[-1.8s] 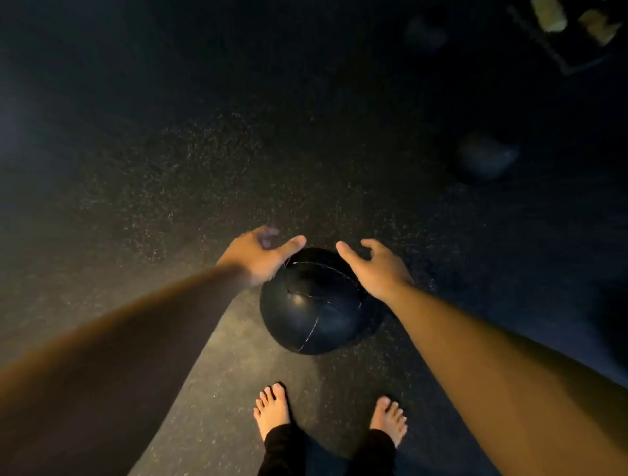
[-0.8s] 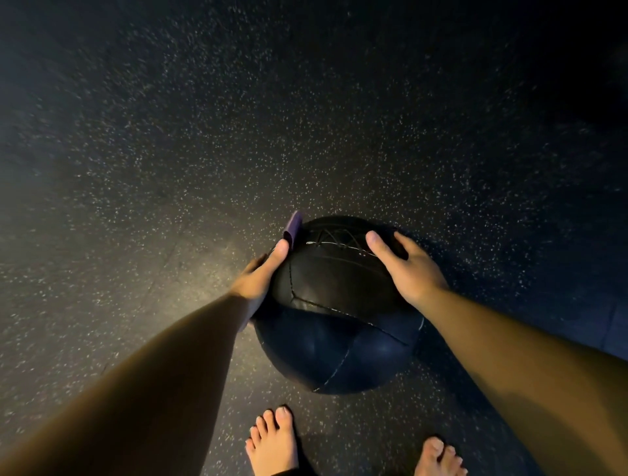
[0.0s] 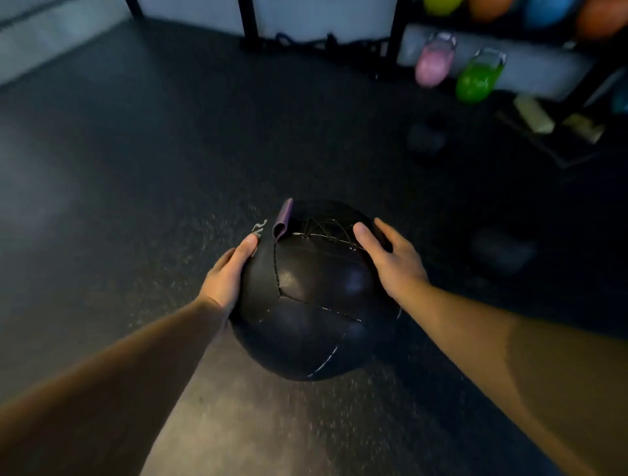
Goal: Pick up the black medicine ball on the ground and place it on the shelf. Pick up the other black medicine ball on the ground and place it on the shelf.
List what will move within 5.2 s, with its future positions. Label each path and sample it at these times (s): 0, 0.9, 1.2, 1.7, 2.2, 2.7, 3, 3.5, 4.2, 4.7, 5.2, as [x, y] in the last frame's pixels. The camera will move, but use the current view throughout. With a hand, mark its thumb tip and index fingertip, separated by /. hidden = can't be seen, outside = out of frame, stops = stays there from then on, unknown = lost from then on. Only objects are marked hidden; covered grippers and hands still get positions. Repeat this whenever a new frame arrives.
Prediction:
black medicine ball with purple tab: [316, 291] hidden hidden outside outside outside outside outside outside stops

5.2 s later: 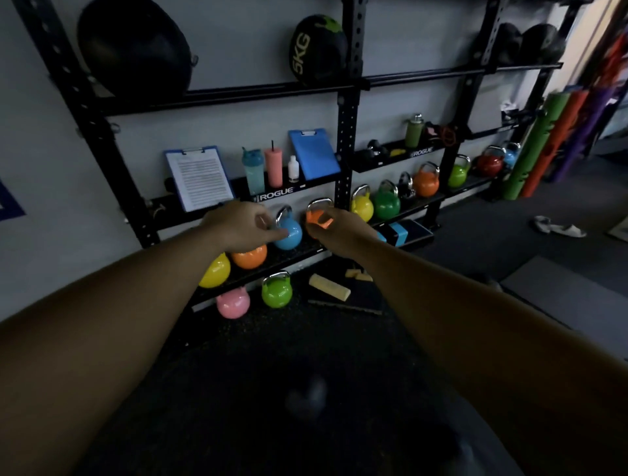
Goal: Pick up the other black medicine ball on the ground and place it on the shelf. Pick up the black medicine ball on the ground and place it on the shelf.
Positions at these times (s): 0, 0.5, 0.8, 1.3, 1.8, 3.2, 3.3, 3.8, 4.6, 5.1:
small black medicine ball: [305, 394] [305, 394] [305, 394] [305, 394] [305, 389] [213, 76] [214, 65] [225, 58] stops
left hand: [293, 231]/[274, 229] [324, 255]/[305, 254] [304, 289]/[288, 291] [294, 350]/[284, 355] [291, 367]/[285, 386] [196, 46]/[188, 59] [198, 33]/[189, 47] [221, 45]/[210, 30] [202, 56]/[200, 47] [248, 60]/[240, 61]
right hand: [306, 224]/[317, 224] [334, 249]/[339, 248] [331, 285]/[338, 282] [309, 352]/[316, 352] [301, 366]/[313, 366] [220, 46]/[242, 45] [222, 34]/[243, 31] [220, 40]/[231, 33] [246, 50]/[254, 39] [310, 63]/[325, 55]

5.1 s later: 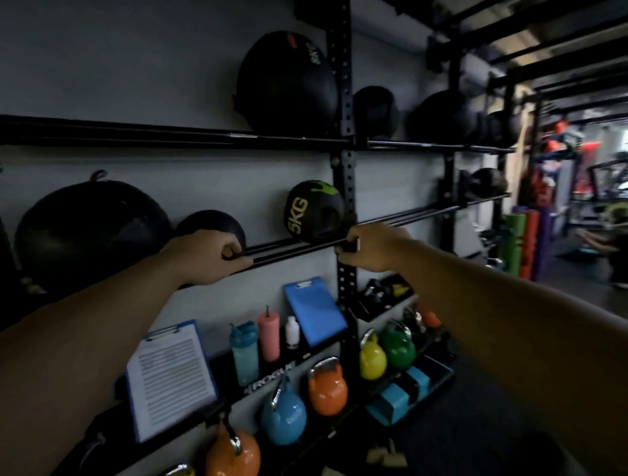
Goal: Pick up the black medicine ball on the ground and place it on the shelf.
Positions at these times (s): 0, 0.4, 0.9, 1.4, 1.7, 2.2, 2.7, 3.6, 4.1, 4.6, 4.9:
black textured medicine ball: hidden hidden outside outside outside outside outside outside outside [494, 374] [447, 261]
left hand: [258, 260]/[244, 257] [458, 289]/[412, 280] outside unknown
right hand: [343, 255]/[354, 239] [549, 291]/[552, 264] unknown

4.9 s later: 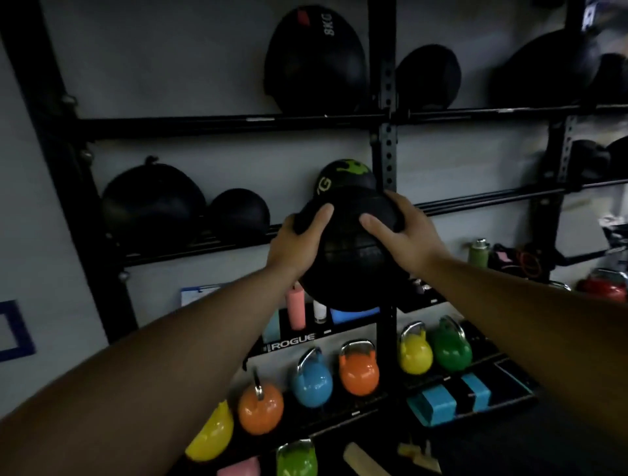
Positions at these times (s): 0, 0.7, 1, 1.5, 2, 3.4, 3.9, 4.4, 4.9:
black textured medicine ball: [351, 249] [263, 115] [186, 73] [129, 85] [125, 104] [127, 99] [127, 99] hidden hidden
left hand: [328, 204]/[315, 216] [236, 72]/[219, 90] [159, 27]/[150, 46] [113, 57]/[95, 50] [106, 76]/[100, 65] [219, 167]/[208, 177] [295, 258]/[281, 261] [358, 367]/[334, 359] outside
right hand: [363, 216]/[381, 190] [259, 82]/[271, 65] [184, 35]/[199, 31] [121, 27]/[135, 42] [108, 90]/[119, 60] [253, 159]/[261, 154] [318, 260]/[334, 250] [391, 382]/[418, 361] outside

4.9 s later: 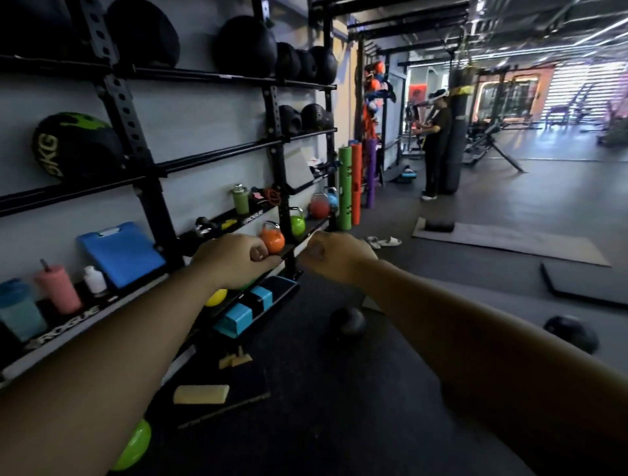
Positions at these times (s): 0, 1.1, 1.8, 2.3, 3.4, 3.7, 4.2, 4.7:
smooth black medicine ball: [346, 323] [346, 323] [346, 323] [346, 323] [346, 320] [343, 310] [323, 235] [295, 156]
left hand: [293, 259]/[273, 262] [368, 232]/[355, 234] [338, 217]/[330, 220] [338, 222]/[331, 227] [336, 305]/[333, 319] [333, 297]/[330, 310] [317, 228]/[304, 234] [286, 151]/[266, 151]
right hand: [306, 258]/[314, 251] [419, 228]/[423, 226] [375, 215]/[378, 214] [356, 218]/[358, 220] [346, 305]/[353, 308] [343, 296]/[349, 299] [327, 226]/[329, 226] [300, 148]/[292, 146]

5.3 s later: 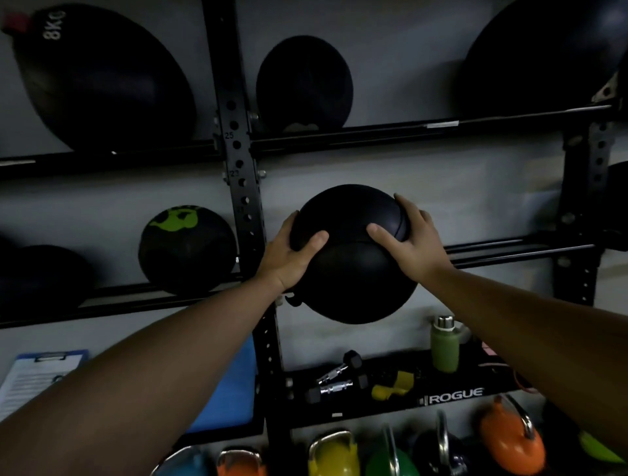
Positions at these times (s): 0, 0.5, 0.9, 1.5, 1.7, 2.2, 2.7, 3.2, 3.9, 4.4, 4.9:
smooth black medicine ball: [353, 254] [329, 228] [318, 234] [320, 237] [306, 239] [306, 239] [306, 239] hidden hidden hidden hidden
left hand: [326, 232]/[310, 208] [313, 209]/[294, 194] [323, 224]/[303, 201] [319, 249]/[313, 224] [285, 271]/[283, 259] [366, 302]/[360, 288] unknown
right hand: [372, 225]/[395, 193] [334, 205]/[347, 187] [308, 202]/[301, 197] [323, 225]/[326, 209] [362, 241]/[368, 226] [515, 317]/[530, 290] unknown

